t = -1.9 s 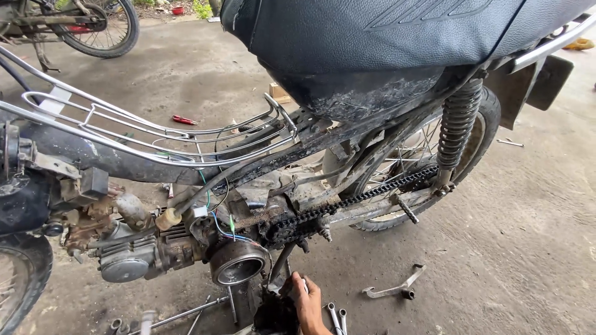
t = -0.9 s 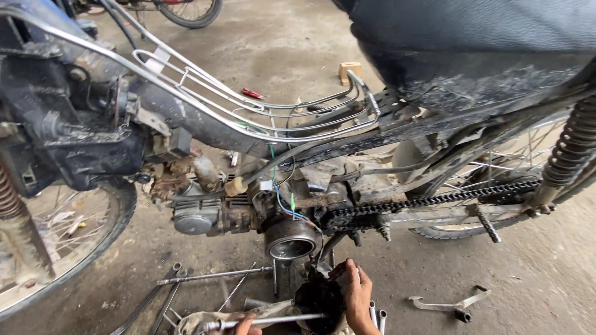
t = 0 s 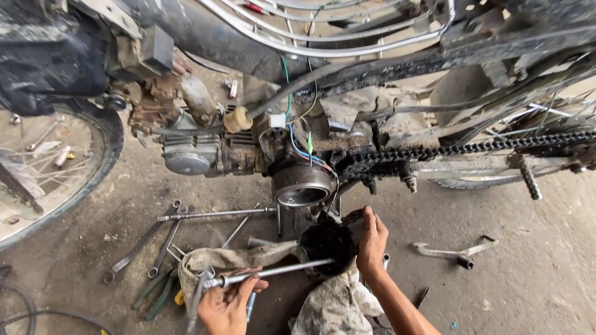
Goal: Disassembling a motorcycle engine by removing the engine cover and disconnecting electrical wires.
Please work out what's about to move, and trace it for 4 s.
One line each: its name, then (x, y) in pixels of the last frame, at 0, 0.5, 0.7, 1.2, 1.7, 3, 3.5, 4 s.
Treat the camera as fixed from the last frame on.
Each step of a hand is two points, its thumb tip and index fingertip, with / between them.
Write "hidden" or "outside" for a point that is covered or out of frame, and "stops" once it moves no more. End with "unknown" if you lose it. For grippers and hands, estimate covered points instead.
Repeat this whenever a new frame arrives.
T-handle socket wrench: (259, 274) (258, 284) (256, 283) (207, 307) outside hidden (212, 260) (217, 258)
metal engine side cover: (332, 244) (331, 243) (330, 243) (329, 246) (319, 243) (333, 244) stops
left hand: (253, 279)/(252, 273) (259, 287)/(258, 268) (257, 289)/(255, 280) (169, 319)/(180, 314) outside unknown
right hand: (368, 207)/(350, 218) (369, 208)/(354, 217) (370, 210)/(356, 217) (368, 212)/(357, 217) (297, 260)/(300, 245) (364, 196)/(348, 210) (355, 205)/(342, 217) (353, 206)/(340, 218)

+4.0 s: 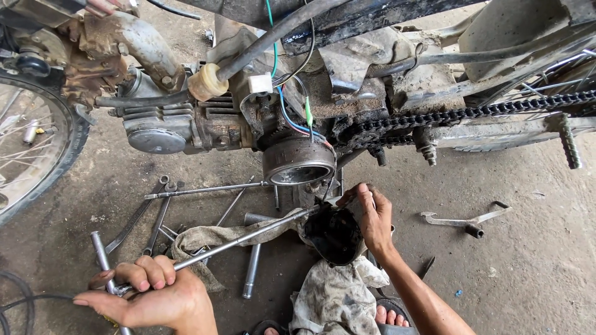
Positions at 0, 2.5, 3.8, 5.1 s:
T-handle socket wrench: (205, 255) (228, 299) (201, 267) (195, 265)
metal engine side cover: (337, 231) (334, 245) (325, 241) (332, 237)
stator plate with coils and wires: (332, 234) hidden (322, 243) (328, 241)
left hand: (78, 307)/(110, 279) (172, 286)/(186, 267) (210, 260)/(207, 241) (198, 261)/(199, 236)
right hand: (362, 185)/(346, 198) (357, 207)/(352, 220) (356, 189)/(344, 205) (364, 190)/(354, 205)

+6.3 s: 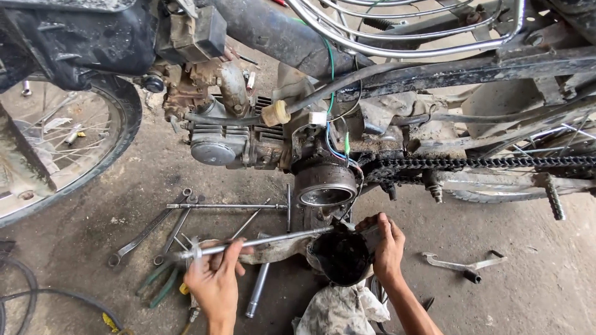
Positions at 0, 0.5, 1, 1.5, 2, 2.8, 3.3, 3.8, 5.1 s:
T-handle socket wrench: (250, 243) (192, 270) (236, 268) stops
metal engine side cover: (345, 253) (361, 247) (363, 256) (372, 274) (364, 271) (424, 276) (441, 221) (440, 226) (440, 226)
stator plate with coils and wires: (340, 256) (348, 258) (356, 259) (361, 279) (357, 283) hidden hidden (293, 295) (340, 296)
left hand: (237, 245)/(240, 244) (152, 278)/(162, 271) (213, 306)/(224, 300) (362, 293)/(373, 270) (371, 291)/(372, 282) unknown
right hand: (383, 215)/(366, 226) (329, 242)/(332, 248) (402, 221)/(384, 229) (399, 243)/(377, 253) (378, 254)/(363, 256) (505, 255)/(481, 254) (493, 244)/(485, 238) (434, 269)/(437, 264) (345, 319)/(331, 267)

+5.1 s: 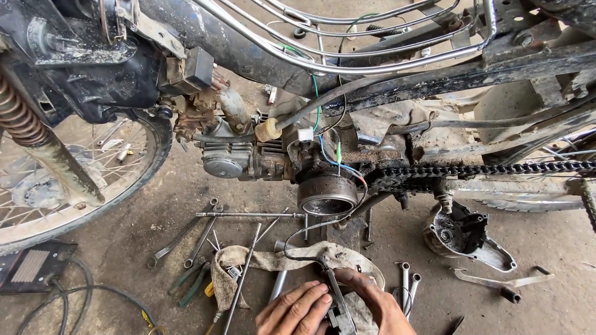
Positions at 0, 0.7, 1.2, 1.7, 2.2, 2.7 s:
stator plate with coils and wires: (337, 305) (337, 306) (355, 300) (354, 299) (348, 303) (350, 304)
left hand: (325, 309)/(331, 296) (329, 312)/(331, 295) (342, 312)/(346, 309) (344, 322)/(346, 313) (348, 308)/(342, 287) (349, 314)/(341, 290)
right hand: (343, 328)/(336, 275) (347, 321)/(342, 272) (395, 315)/(346, 276) unknown

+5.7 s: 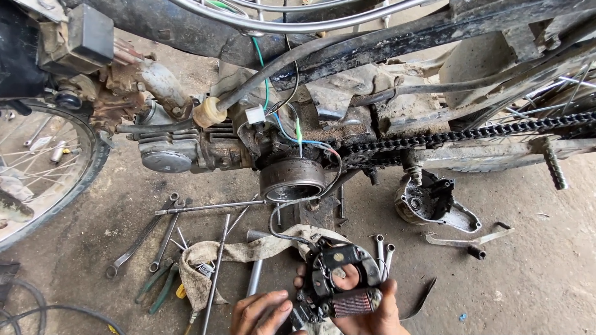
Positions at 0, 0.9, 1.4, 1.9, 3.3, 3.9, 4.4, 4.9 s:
stator plate with coils and wires: (341, 281) (329, 261) (333, 250) (308, 233) (322, 289) (329, 282) (315, 285) (314, 287)
left hand: (297, 321)/(286, 301) (302, 304)/(280, 270) (291, 286)/(281, 255) (271, 257)/(250, 220) (262, 304)/(270, 304) (241, 301)/(236, 285) (248, 277)/(262, 277) (259, 291)/(260, 282)
right hand: (389, 279)/(318, 256) (366, 239)/(312, 242) (367, 228)/(306, 240) (337, 261)/(312, 260) (350, 276)/(324, 260) (350, 269)/(341, 248) (354, 274)/(339, 247) (358, 290)/(342, 255)

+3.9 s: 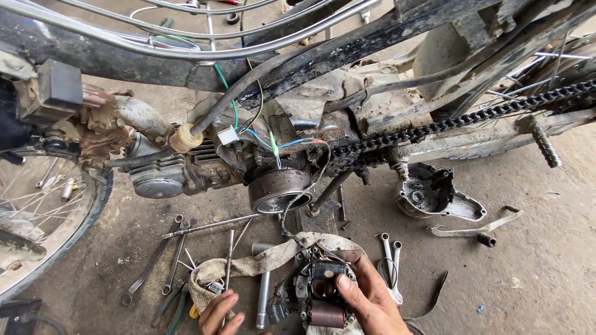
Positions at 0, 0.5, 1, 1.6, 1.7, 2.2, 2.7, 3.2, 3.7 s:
stator plate with coils and wires: (322, 294) (318, 297) (318, 298) (315, 302) (315, 303) (314, 301) (315, 309) (317, 316) (320, 315)
left hand: (245, 320)/(239, 304) (254, 294)/(269, 292) (269, 306)/(269, 296) (268, 311)/(268, 300) (268, 314)/(267, 300) (267, 312)/(267, 300) (282, 314)/(269, 294) (293, 304)/(291, 296) (286, 304)/(291, 296)
right hand: (341, 278)/(333, 257) (344, 284)/(329, 257) (347, 301)/(332, 266) (351, 303)/(337, 269) (349, 304)/(334, 270) (345, 303)/(331, 272) (339, 322)/(323, 284) (338, 327)/(325, 290) (339, 329)/(326, 291)

